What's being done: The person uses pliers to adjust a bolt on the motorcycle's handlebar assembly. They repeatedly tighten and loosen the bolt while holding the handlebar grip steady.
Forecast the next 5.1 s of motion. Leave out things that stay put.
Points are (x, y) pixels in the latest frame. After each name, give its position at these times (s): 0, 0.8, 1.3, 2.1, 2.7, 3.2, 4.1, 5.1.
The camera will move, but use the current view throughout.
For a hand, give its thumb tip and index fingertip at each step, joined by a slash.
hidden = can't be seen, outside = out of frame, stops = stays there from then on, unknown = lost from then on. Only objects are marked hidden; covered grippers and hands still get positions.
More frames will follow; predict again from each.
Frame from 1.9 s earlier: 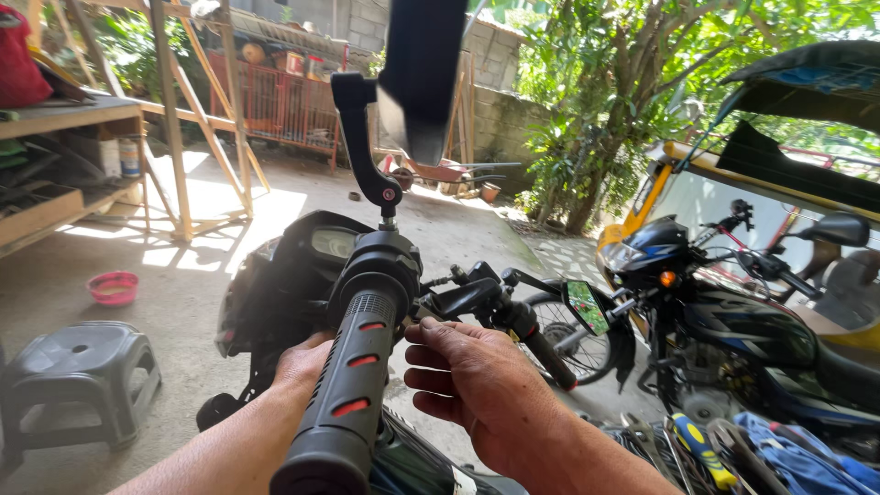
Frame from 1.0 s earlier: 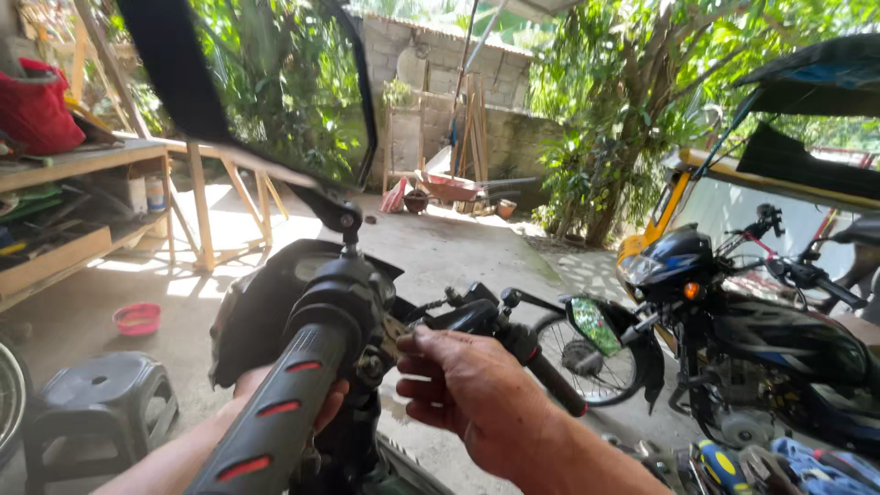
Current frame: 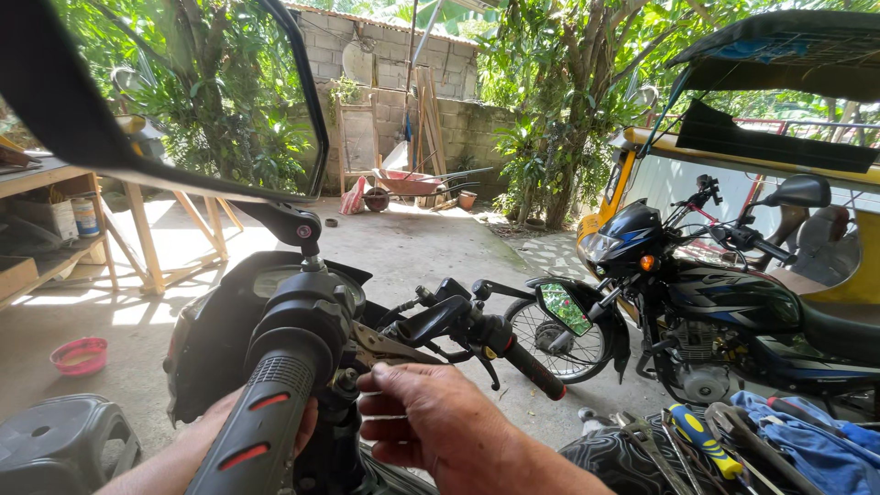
metal locking pliers: (390, 352) (379, 362) (388, 362) (372, 363) (372, 364) (379, 361) (377, 362) (370, 387)
black handlebar with red-accented grip and mirror: (300, 337) (291, 353) (282, 353) (257, 356) (253, 355) (262, 350) (264, 352) (211, 309)
left hand: (250, 374)/(261, 386) (273, 376)/(274, 391) (271, 372)/(267, 388) (252, 376)/(246, 392) (273, 367)/(265, 384) (277, 363)/(267, 379) (288, 367)/(276, 382) (282, 361)/(269, 359)
right hand: (382, 371)/(366, 391) (404, 404)/(409, 349) (437, 380)/(440, 386) (412, 415)/(418, 393) (412, 417)/(417, 395) (418, 380)/(416, 381) (442, 367)/(421, 397) (438, 428)/(424, 441)

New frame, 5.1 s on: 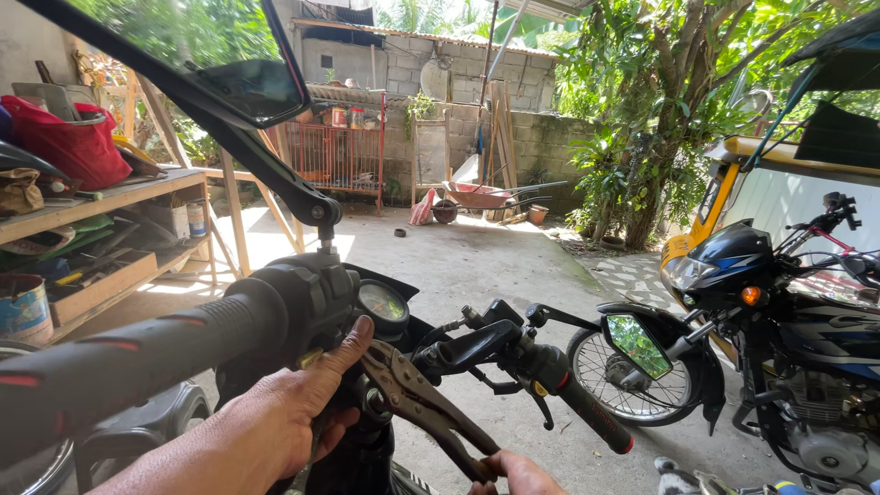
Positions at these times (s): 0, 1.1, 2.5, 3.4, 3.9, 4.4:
metal locking pliers: (424, 403) (430, 402) (430, 404) (481, 462) (695, 459) (661, 444)
black handlebar with red-accented grip and mirror: (275, 313) (281, 305) (293, 304) (279, 310) (248, 318) (239, 344)
small metal wrench: (300, 477) hidden hidden outside outside hidden
left hand: (334, 370)/(325, 366) (371, 337)/(354, 369) (373, 337)/(356, 377) (368, 332)/(343, 364) (356, 339)/(334, 376) (331, 378)/(315, 391)
right hand: (493, 457)/(477, 468) (494, 466)/(482, 472) outside/(482, 477) outside outside outside

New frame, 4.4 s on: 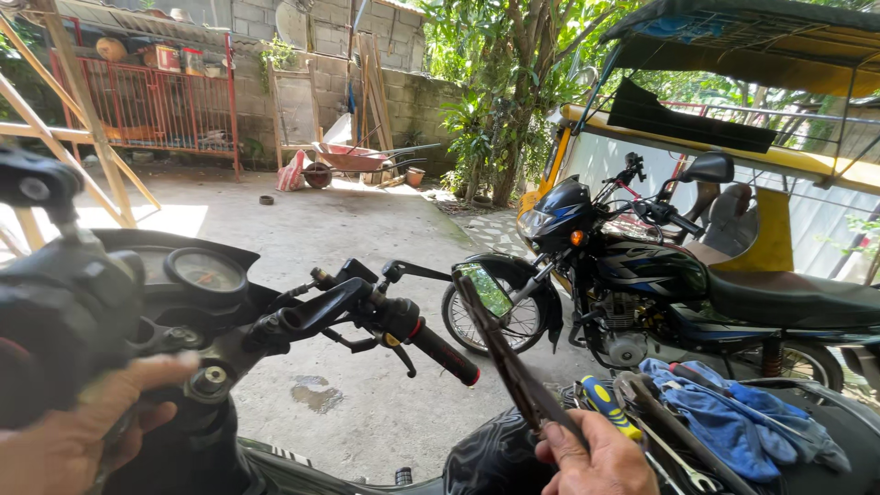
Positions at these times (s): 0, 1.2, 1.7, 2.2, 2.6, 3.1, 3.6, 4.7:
metal locking pliers: (516, 368) (351, 393) (376, 396) (531, 363) (608, 400) (663, 409) (709, 419) (694, 401)
black handlebar with red-accented grip and mirror: (41, 323) (189, 353) (148, 352) hidden hidden hidden hidden hidden
small metal wrench: hidden hidden (218, 439) (387, 429) (429, 432) (472, 436) (468, 440) (506, 425)
left hand: (180, 351)/(163, 368) (156, 389)/(162, 395) (200, 442)/(211, 441) (377, 442)/(381, 428) (471, 413)/(467, 420) (497, 473)/(475, 461) (489, 468)/(467, 462) (500, 428)/(507, 427)
right hand: (551, 423)/(553, 428) (395, 456)/(403, 450) (420, 457)/(422, 452) (550, 415)/(552, 419) (622, 441)/(622, 433) (690, 456)/(688, 438) (735, 465)/(739, 457) (567, 399)/(574, 392)

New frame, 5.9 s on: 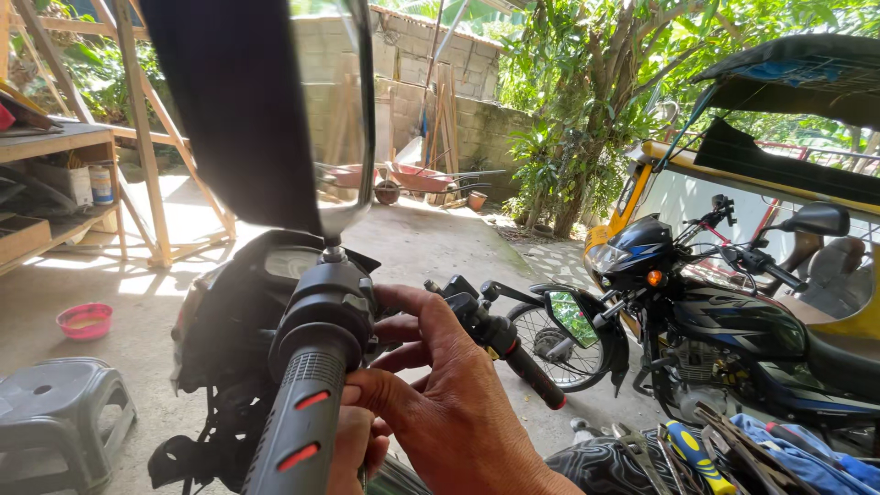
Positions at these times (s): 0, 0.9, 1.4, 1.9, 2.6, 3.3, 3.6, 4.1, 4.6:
black handlebar with red-accented grip and mirror: (323, 330) (277, 235) (305, 189) (312, 182) (295, 189) (303, 182) (306, 179) (308, 185) (311, 173)
left hand: (356, 402)/(348, 393) (297, 379)/(312, 378) (309, 377)/(323, 373) (317, 371)/(330, 366) (314, 368)/(328, 366) (309, 360)/(330, 366) (304, 362)/(316, 364) (305, 380)/(313, 382) (313, 380)/(319, 382)
right hand: (341, 380)/(370, 301) (254, 267)/(332, 228) (286, 205)/(352, 195) (285, 199)/(336, 195) (309, 212)/(349, 189) (325, 198)/(345, 200) (326, 195)/(346, 198) (348, 205)/(365, 216) (350, 198)/(373, 223)

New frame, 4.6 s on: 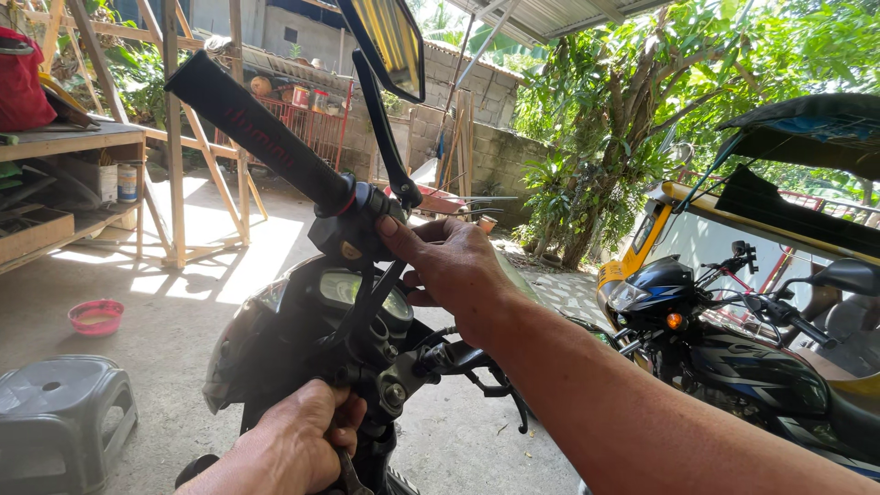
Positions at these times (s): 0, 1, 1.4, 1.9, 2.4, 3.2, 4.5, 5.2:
black handlebar with red-accented grip and mirror: (344, 197) (340, 208) (339, 215) (337, 228) (326, 238) (326, 256) (306, 287) (299, 296)
small metal wrench: (346, 470) (342, 467) (340, 465) (340, 469) (338, 472) (323, 476) hidden hidden
left hand: (332, 405)/(338, 408) (341, 404)/(342, 407) (340, 405)/(341, 407) (329, 409)/(331, 409) (334, 409)/(337, 407) (327, 402)/(329, 399) (328, 399)/(334, 397) (329, 396)/(330, 388)
right hand: (383, 226)/(403, 248) (393, 240)/(404, 258) (398, 246)/(403, 259) (398, 259)/(402, 272) (397, 263)/(400, 276) (408, 275)/(398, 286) (376, 349)/(385, 363) (381, 356)/(393, 368)

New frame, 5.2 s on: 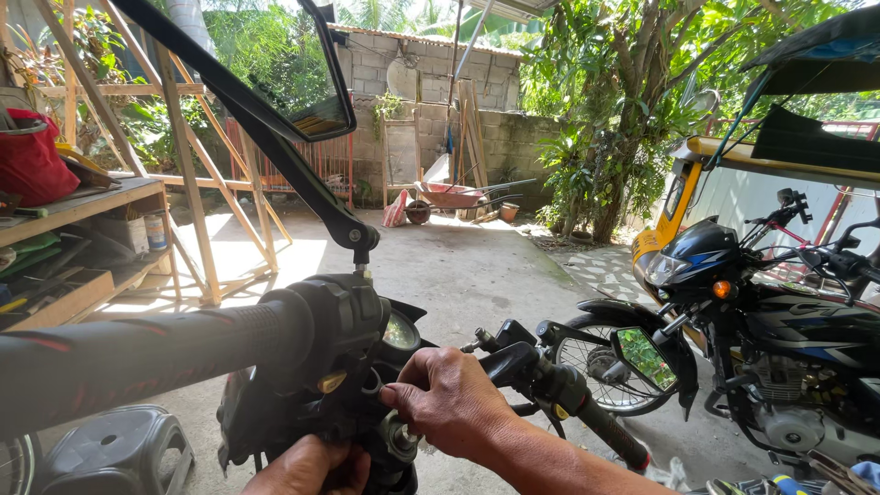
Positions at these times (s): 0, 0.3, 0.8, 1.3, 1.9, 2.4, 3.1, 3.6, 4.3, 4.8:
black handlebar with red-accented grip and mirror: (303, 333) (307, 332) (310, 347) (305, 350) (313, 350) (318, 347) (315, 339) (306, 339) stops
small metal wrench: hidden hidden hidden hidden hidden (343, 483) (340, 476) (316, 491) (351, 475) (357, 486)
right hand: (383, 391)/(399, 401) (385, 395)/(398, 401) (383, 394)/(399, 400) (387, 402)/(397, 398) (369, 484)/outside outside outside (408, 388)/(407, 399) (390, 392)/(401, 401) (392, 391)/(401, 397)

